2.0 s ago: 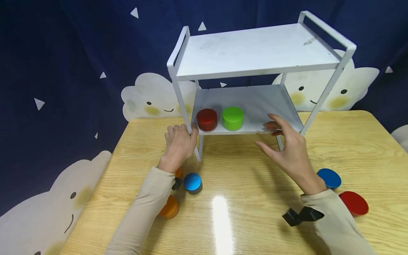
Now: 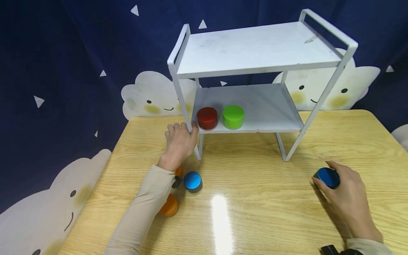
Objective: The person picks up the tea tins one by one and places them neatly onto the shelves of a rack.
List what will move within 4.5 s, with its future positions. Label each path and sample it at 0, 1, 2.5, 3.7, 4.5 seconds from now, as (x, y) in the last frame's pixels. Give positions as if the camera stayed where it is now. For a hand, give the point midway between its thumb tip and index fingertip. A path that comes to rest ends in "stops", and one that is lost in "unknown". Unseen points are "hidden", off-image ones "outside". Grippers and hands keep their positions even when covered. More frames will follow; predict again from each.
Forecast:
larger blue metal tea tin: (327, 179) (328, 178) (315, 170) (294, 155) (275, 137)
right hand: (322, 171) (323, 177) (313, 166) (292, 152) (273, 135)

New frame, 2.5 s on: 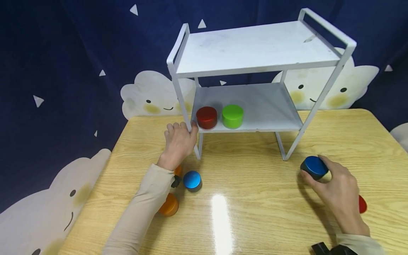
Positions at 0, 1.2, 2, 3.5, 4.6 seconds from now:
larger blue metal tea tin: (314, 169) (293, 154) (274, 136) (261, 117) (259, 116)
right hand: (313, 165) (291, 152) (272, 134) (259, 116) (257, 114)

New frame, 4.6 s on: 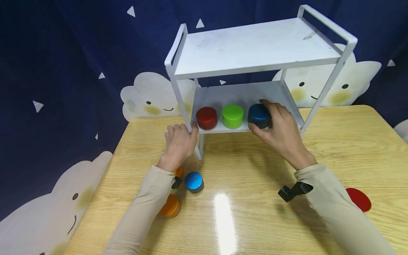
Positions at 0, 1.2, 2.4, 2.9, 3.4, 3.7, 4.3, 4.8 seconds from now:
large red metal tea tin: (358, 200) (358, 200) (358, 200) (358, 200) (358, 200) (358, 200) (347, 202) (340, 197)
right hand: (257, 113) (265, 117) (303, 153) (317, 171) (331, 184) (338, 191) (344, 194) (337, 188)

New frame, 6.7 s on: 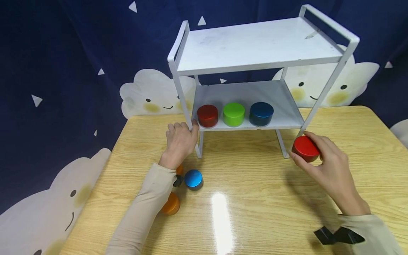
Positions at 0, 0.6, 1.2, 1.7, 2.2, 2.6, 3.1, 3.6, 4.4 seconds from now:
large red metal tea tin: (305, 149) (301, 139) (294, 131) (291, 126) (288, 118) (287, 116) stops
right hand: (300, 145) (295, 135) (288, 127) (286, 121) (284, 113) (283, 110) (284, 108) (284, 114) (296, 149)

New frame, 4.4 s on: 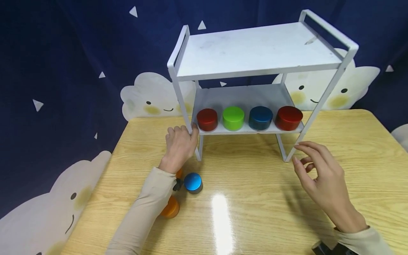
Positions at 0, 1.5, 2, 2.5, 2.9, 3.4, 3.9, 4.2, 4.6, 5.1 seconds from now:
left hand: (192, 133) (192, 132) (192, 134) (189, 161) (194, 173) (197, 179) (197, 183) stops
right hand: (296, 153) (279, 159) (286, 144) (309, 129) stops

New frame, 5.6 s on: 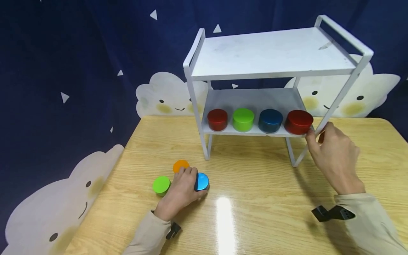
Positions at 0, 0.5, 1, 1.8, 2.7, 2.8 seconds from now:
smaller blue metal tea tin: (201, 183) (202, 182) (201, 183) (203, 180) (201, 110) (200, 88)
left hand: (203, 184) (204, 184) (203, 185) (205, 180) (205, 111) (204, 95)

